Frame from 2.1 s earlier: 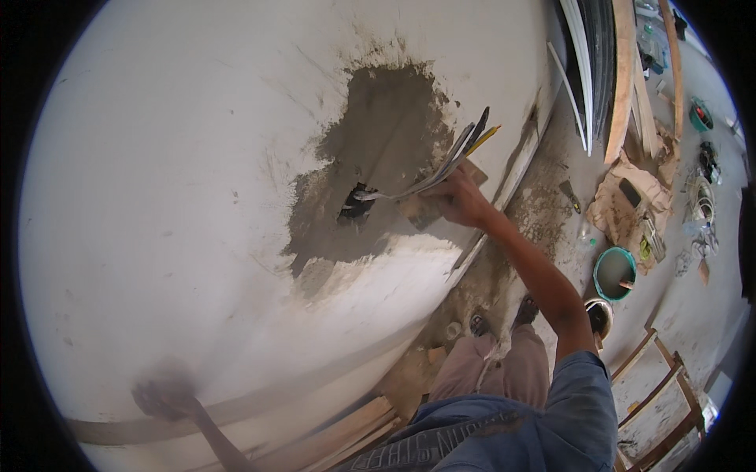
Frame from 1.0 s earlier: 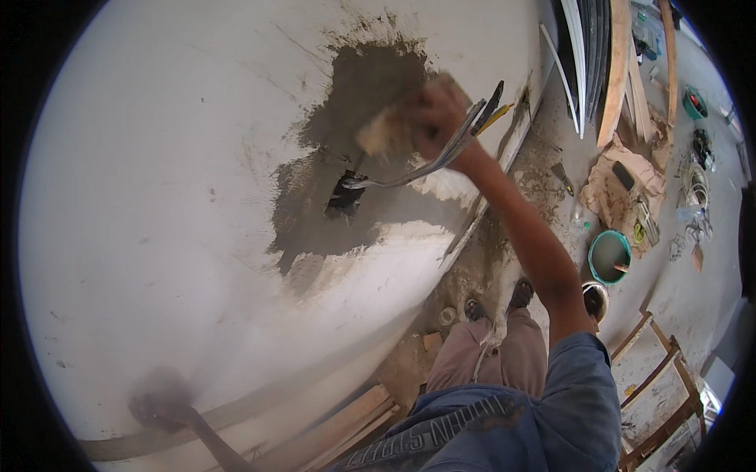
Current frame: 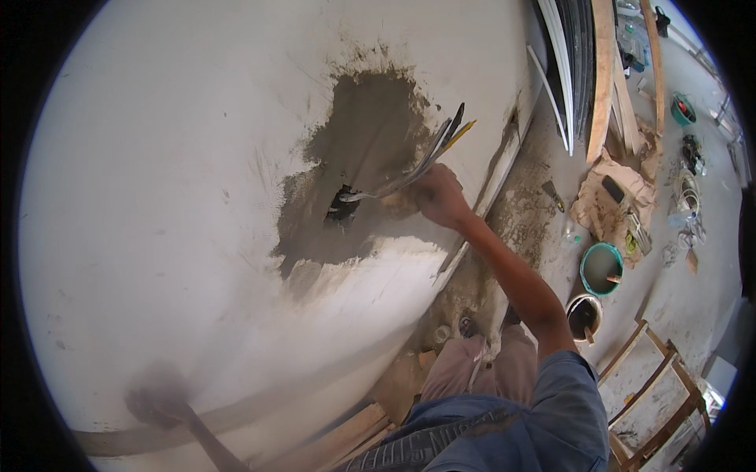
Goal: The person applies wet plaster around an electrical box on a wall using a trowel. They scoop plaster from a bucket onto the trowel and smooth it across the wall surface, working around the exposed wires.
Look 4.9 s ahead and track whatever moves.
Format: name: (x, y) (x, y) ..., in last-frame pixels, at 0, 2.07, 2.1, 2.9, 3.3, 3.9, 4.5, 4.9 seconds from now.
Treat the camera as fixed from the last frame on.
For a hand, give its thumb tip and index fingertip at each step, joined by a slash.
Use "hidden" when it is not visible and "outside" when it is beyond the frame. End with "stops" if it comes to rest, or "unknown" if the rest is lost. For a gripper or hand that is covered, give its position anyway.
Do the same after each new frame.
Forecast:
rectangular plastering trowel: (403, 201) (395, 114) (391, 114) (404, 136) (434, 125) (378, 131) (420, 173) (392, 194)
bundle of electrical wires: (421, 169) (421, 169) (421, 169) (421, 169) (421, 169) (369, 283) (355, 275) (346, 279)
left hand: (152, 402)/(137, 388) (153, 402)/(139, 386) (153, 402)/(138, 386) (152, 397)/(138, 384) (389, 259)/(382, 253) (382, 269)/(376, 261) (367, 264)/(360, 257) (352, 275)/(350, 269)
right hand: (423, 186)/(407, 176) (397, 139)/(374, 135) (391, 139)/(367, 137) (409, 144)/(384, 145) (447, 124)/(433, 109) (374, 152)/(356, 151) (426, 184)/(403, 173) (401, 205)/(382, 187)

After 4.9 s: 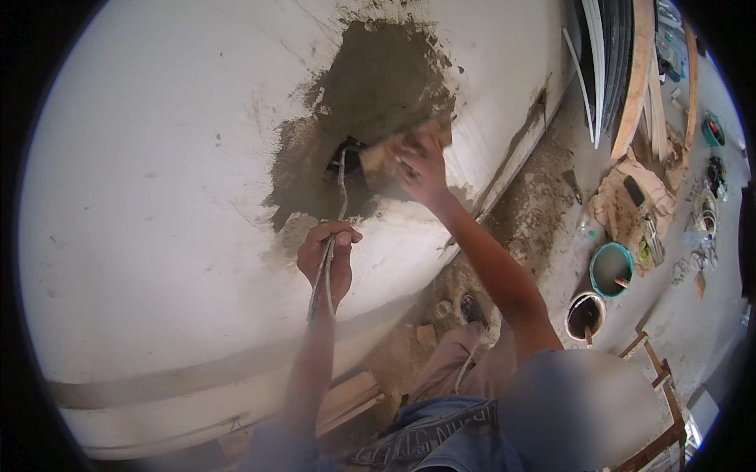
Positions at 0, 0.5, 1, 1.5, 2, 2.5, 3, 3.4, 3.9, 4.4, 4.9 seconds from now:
rectangular plastering trowel: (400, 155) (388, 54) (434, 200) (436, 60) (407, 185) (471, 296) (416, 283) (372, 208) (340, 144) (366, 176) (346, 175)
bundle of electrical wires: (334, 234) (331, 226) (325, 222) (367, 205) (361, 202) (422, 163) (418, 176) stops
left hand: (345, 232)/(345, 226) (341, 221)/(341, 216) (337, 216)/(337, 210) (378, 199)/(373, 191) (370, 197)/(364, 189) (409, 178)/(388, 156) (183, 348)/(180, 339) (167, 382)/(162, 372) (179, 389)/(171, 379) (170, 386)/(165, 373) (170, 388)/(165, 373)
right hand: (408, 167)/(389, 146) (396, 56)/(377, 44) (449, 199)/(435, 191) (453, 65)/(441, 57) (409, 187)/(406, 174) (484, 287)/(476, 276) (431, 293)/(427, 262) (379, 213)/(385, 179) (342, 152)/(363, 129) (377, 178)/(381, 151) (358, 186)/(355, 154)

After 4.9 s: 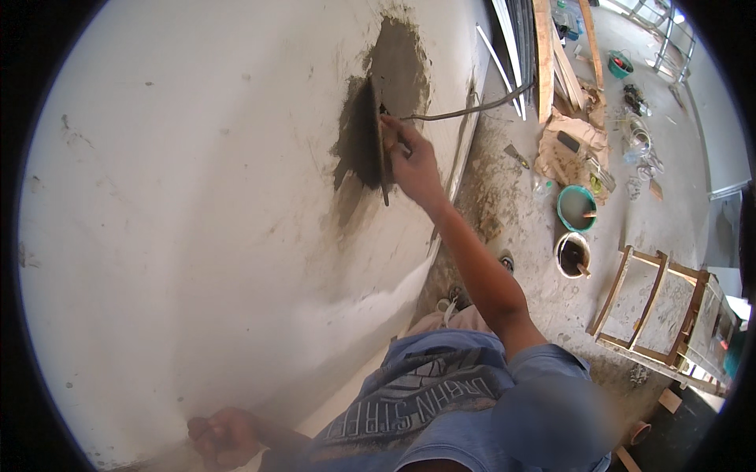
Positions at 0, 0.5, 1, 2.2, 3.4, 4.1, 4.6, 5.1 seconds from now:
rectangular plastering trowel: (379, 139) (392, 128) (335, 246) (498, 269) (506, 264) (493, 261) (472, 255) (471, 269)
left hand: (215, 458)/(202, 439) (206, 448)/(194, 432) (205, 446)/(190, 429) unknown
right hand: (392, 145)/(385, 120) (406, 139)/(392, 115) (374, 251)/(343, 239) (509, 267)/(498, 254) (517, 262)/(502, 250) (505, 261)/(490, 250) (482, 254)/(467, 246) (482, 268)/(468, 260)

